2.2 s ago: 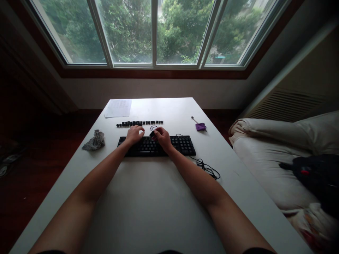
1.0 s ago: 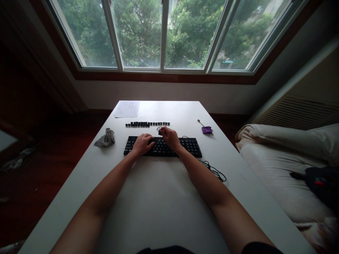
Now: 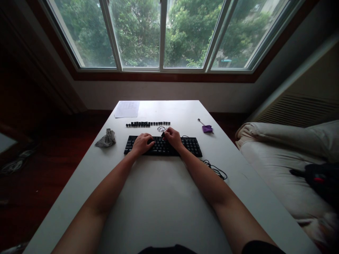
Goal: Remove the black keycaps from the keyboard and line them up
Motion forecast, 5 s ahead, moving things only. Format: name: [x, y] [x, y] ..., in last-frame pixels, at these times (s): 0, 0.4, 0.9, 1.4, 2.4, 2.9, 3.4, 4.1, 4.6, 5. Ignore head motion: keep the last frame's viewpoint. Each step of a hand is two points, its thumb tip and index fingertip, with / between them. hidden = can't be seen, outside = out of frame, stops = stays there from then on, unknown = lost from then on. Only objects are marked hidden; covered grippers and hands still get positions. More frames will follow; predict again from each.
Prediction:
wire keycap puller: [164, 134] [165, 134] [161, 134] [159, 136] [163, 135] [159, 135] [153, 139] [149, 121] stops
black keycap: hidden hidden hidden hidden hidden hidden [151, 143] [149, 126] stops
left hand: [154, 142]/[153, 141] [153, 143]/[155, 139] [154, 143]/[155, 139] [154, 144]/[154, 143] [154, 142]/[155, 142] [146, 136]/[146, 137] [140, 136]/[140, 137] stops
right hand: [166, 132]/[166, 134] [167, 132]/[167, 134] [164, 131]/[164, 133] [161, 134]/[161, 136] [164, 131]/[163, 133] [156, 137]/[158, 138] [151, 143]/[153, 141] [150, 126]/[150, 125] [150, 125]/[151, 124] [150, 123]/[152, 121]

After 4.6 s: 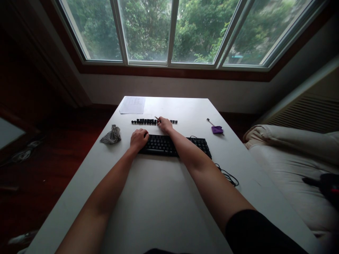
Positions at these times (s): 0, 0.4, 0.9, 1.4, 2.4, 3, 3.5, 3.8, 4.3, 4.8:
wire keycap puller: [158, 119] [160, 118] [176, 124] [176, 130] [173, 132] [179, 134] [173, 136] [171, 138] [170, 138] [178, 139]
left hand: [148, 134]/[148, 135] [148, 134]/[148, 135] [148, 134]/[148, 135] [148, 135]/[148, 136] [148, 135]/[148, 136] [148, 135]/[148, 136] [162, 145]/[163, 140] stops
right hand: [159, 124]/[159, 122] [158, 121]/[160, 119] [173, 124]/[172, 125] [176, 129]/[177, 128] [171, 131]/[170, 132] [180, 134]/[181, 134] [172, 137]/[173, 137] [171, 139]/[171, 139] [170, 136]/[173, 137] [176, 135]/[176, 138]

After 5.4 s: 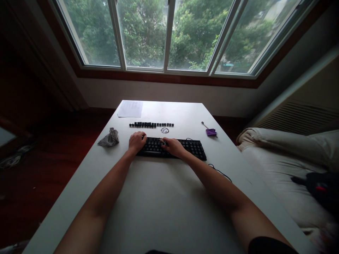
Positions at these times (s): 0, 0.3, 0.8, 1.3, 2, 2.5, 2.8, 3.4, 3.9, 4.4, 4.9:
wire keycap puller: [164, 142] [161, 133] [158, 124] [157, 122] [171, 127] [174, 133] [171, 134] [176, 137] [174, 136] [170, 138] [169, 141]
black keycap: [162, 145] [160, 137] [157, 127] stops
left hand: [146, 136]/[147, 137] [146, 137]/[146, 138] [146, 136]/[146, 137] [145, 136]/[146, 137] [146, 137]/[146, 138] [146, 137]/[146, 138] [146, 137]/[146, 138] [147, 137]/[147, 138] [154, 141]/[154, 139] [161, 145]/[163, 144] [163, 147]/[165, 143]
right hand: [162, 147]/[161, 143] [160, 137]/[161, 136] [158, 128]/[158, 126] [157, 127]/[157, 124] [169, 127]/[170, 130] [172, 132]/[172, 133] [169, 134]/[169, 135] [176, 136]/[175, 138] [174, 136]/[173, 137] [170, 139]/[168, 140] [170, 138]/[171, 140]

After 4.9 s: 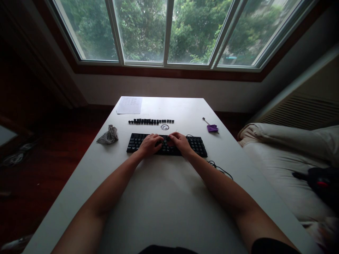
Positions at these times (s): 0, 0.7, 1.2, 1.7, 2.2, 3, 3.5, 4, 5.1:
wire keycap puller: [168, 138] [165, 141] [163, 139] [162, 137] [161, 122] [161, 119] [175, 126] [175, 130] [177, 131]
black keycap: hidden hidden [161, 143] [161, 142] [159, 124] stops
left hand: [162, 144]/[164, 141] [152, 137]/[153, 137] stops
right hand: [169, 136]/[170, 137] [163, 145]/[162, 141] [162, 143]/[161, 141] [161, 141]/[161, 139] [161, 125]/[161, 124] [161, 121]/[162, 122] [172, 123]/[172, 124] [171, 128]/[172, 129] [178, 131]/[176, 130]

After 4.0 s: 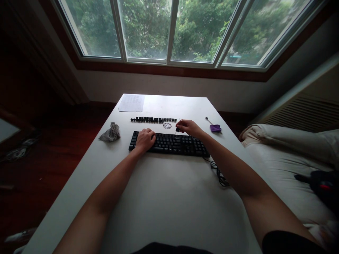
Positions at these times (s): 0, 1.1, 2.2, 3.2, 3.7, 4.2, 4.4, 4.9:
wire keycap puller: [180, 129] [182, 130] [184, 132] [183, 135] [183, 137] [186, 137] [188, 138] [184, 139]
left hand: [155, 136]/[156, 137] [155, 136]/[156, 137] [156, 136]/[157, 137] [156, 136]/[157, 137] [156, 137]/[157, 137] [156, 136]/[157, 137] [156, 136]/[156, 138] [163, 139]/[163, 137]
right hand: [176, 127]/[177, 127] [183, 130]/[180, 129] [183, 127]/[182, 130] [183, 133]/[180, 136] [182, 136]/[180, 137] unknown

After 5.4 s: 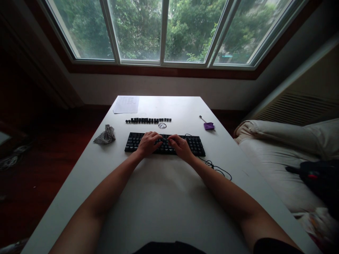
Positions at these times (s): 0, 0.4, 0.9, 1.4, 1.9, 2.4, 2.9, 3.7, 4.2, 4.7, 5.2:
black keyboard: [165, 144] [165, 144] [165, 144] [165, 144] [165, 144] [163, 143] [163, 144] [161, 141] [159, 141] stops
wire keycap puller: [170, 140] [170, 140] [173, 139] [164, 138] [165, 124] [163, 120] [162, 120] [175, 130] [177, 132] [176, 131] [177, 121]
black keycap: hidden hidden hidden [163, 141] [166, 126] [161, 122] stops
right hand: [171, 141]/[168, 140] [172, 140]/[169, 140] [173, 138]/[170, 138] [164, 141]/[163, 137] [166, 126]/[167, 124] [163, 122]/[164, 121] [162, 122]/[163, 121] [172, 130]/[170, 129] [178, 137]/[178, 133] [176, 133]/[175, 132] [175, 124]/[173, 122]

